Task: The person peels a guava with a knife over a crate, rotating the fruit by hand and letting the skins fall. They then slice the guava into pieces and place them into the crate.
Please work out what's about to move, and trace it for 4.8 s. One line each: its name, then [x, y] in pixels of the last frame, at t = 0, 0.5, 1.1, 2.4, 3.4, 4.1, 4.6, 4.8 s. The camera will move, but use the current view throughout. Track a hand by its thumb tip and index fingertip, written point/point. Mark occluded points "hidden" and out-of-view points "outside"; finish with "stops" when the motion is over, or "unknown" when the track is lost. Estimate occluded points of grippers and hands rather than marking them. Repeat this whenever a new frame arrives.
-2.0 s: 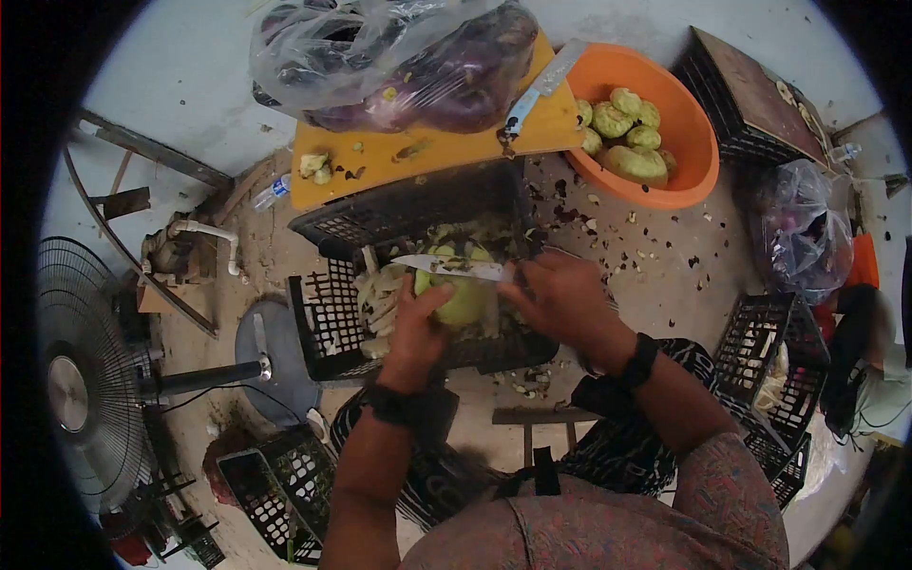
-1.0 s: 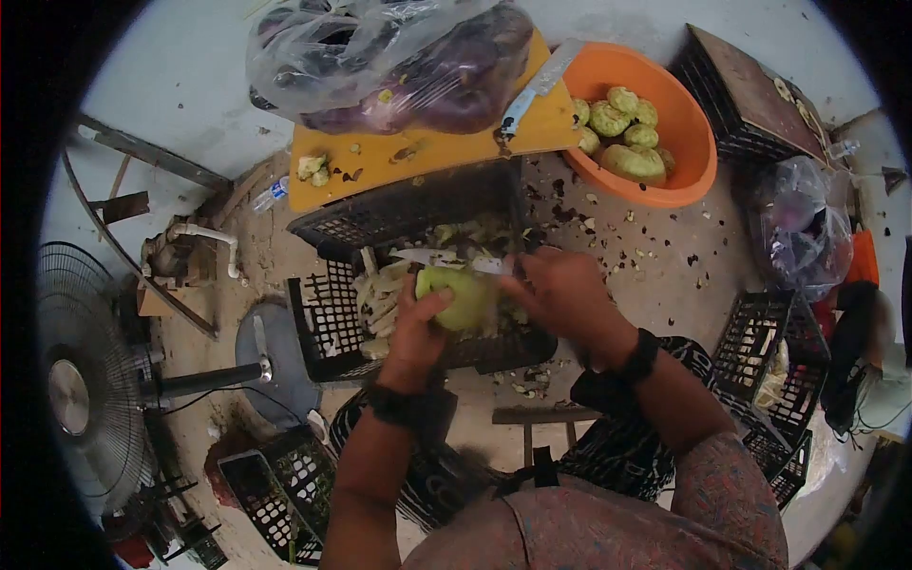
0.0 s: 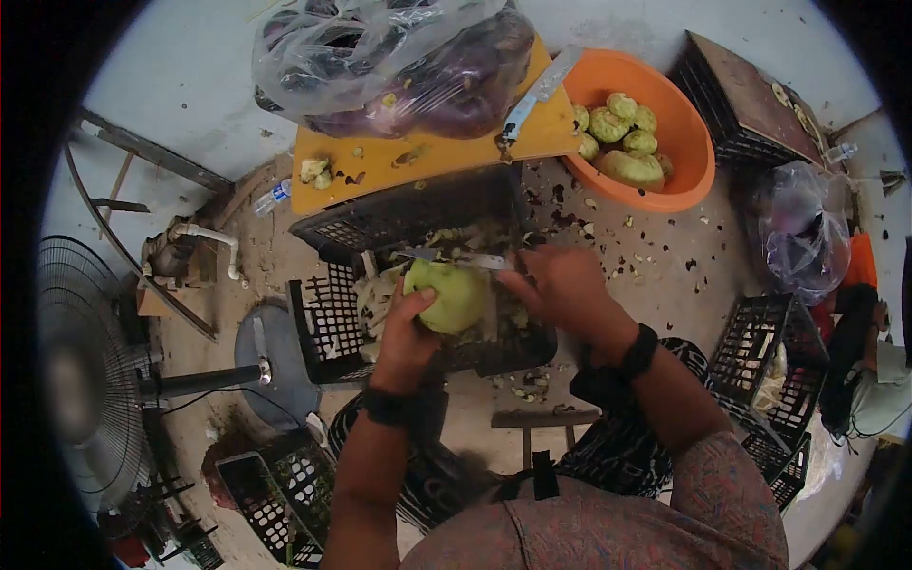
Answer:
pointed steel kitchen knife: [467, 259] [450, 259] [441, 248] [444, 269] [447, 273] [455, 268] [458, 263] [459, 262]
left hand: [427, 291]/[440, 262] [441, 306]/[448, 268] [429, 308]/[434, 269] [423, 298]/[428, 263] [428, 294]/[419, 256] [418, 293]/[419, 256] [408, 293]/[428, 265] [409, 296]/[429, 266]
right hand: [502, 280]/[528, 275] [480, 276]/[506, 275] [472, 266]/[503, 276] [480, 292]/[496, 284] [479, 294]/[506, 289] [490, 293]/[510, 282] [494, 292]/[516, 283] [497, 287]/[517, 278]

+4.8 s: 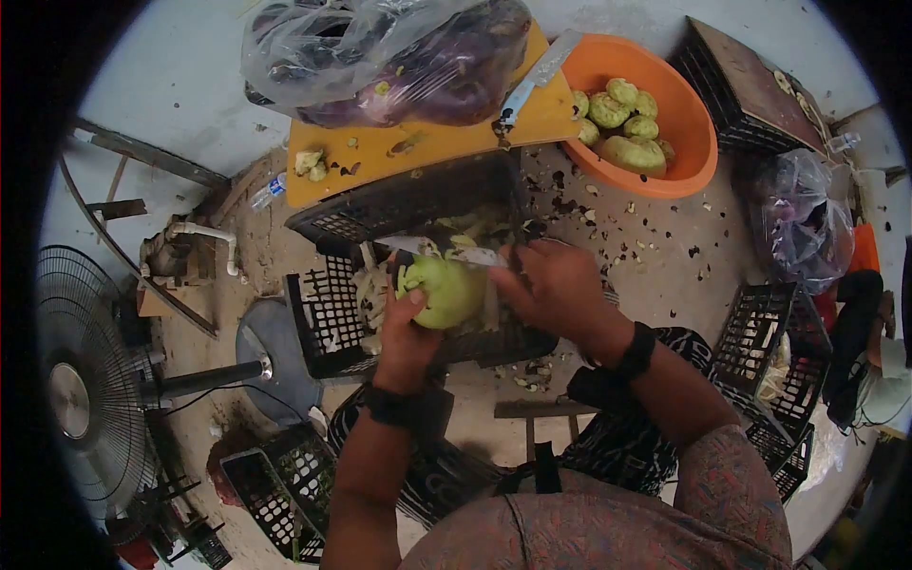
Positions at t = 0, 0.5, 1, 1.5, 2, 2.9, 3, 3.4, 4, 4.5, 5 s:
partly peeled round green fruit: [442, 289] [438, 294] [418, 303] [398, 288] [417, 281] [419, 293] [420, 293] [427, 294] stops
pointed steel kitchen knife: [456, 252] [440, 251] [407, 246] [398, 273] [413, 261] [417, 298] [418, 298] [418, 291] [420, 281] [419, 280] [425, 288]
left hand: [405, 289]/[426, 257] [419, 305]/[416, 252] [411, 321]/[392, 265] [361, 295]/[390, 261] [388, 291]/[404, 256] [432, 311]/[401, 254] [434, 310]/[404, 254] [433, 303]/[411, 256] [423, 299]/[403, 258] [433, 308]/[422, 258] [421, 301]/[402, 259]
right hand: [496, 278]/[517, 267] [472, 275]/[491, 263] [442, 259]/[471, 264] [433, 294]/[450, 278] [449, 285]/[467, 275] [457, 310]/[479, 294] [457, 309]/[478, 294] [456, 306]/[477, 292] [456, 300]/[479, 283] [454, 296]/[477, 281] [461, 302]/[488, 289]

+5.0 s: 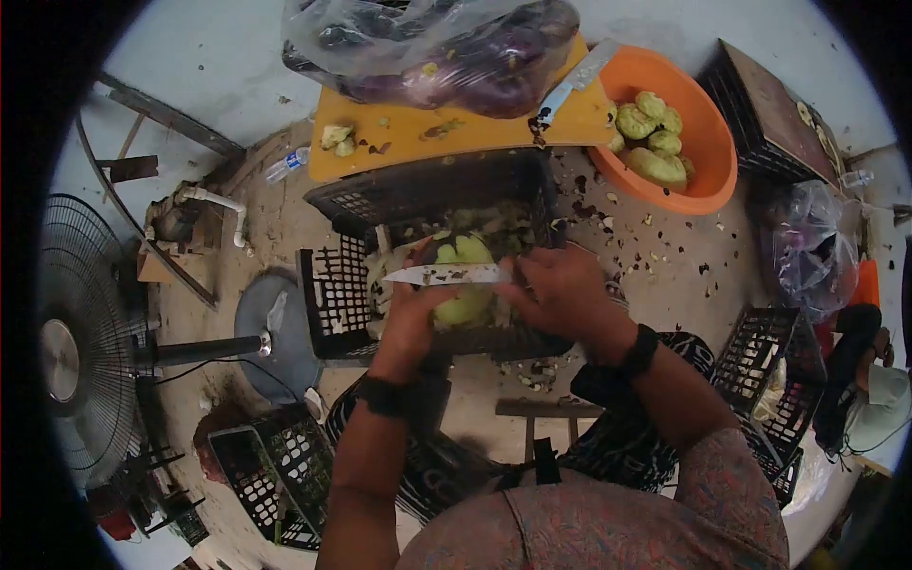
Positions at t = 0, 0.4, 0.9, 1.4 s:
pointed steel kitchen knife: [460, 274] [458, 266] [464, 264] [467, 253]
left hand: [453, 287]/[434, 243] [462, 287]/[444, 242] [472, 300]/[452, 243] [476, 295]/[449, 245]
right hand: [498, 292]/[523, 281] [494, 288]/[519, 275] [503, 284]/[529, 274] [507, 275]/[533, 267]

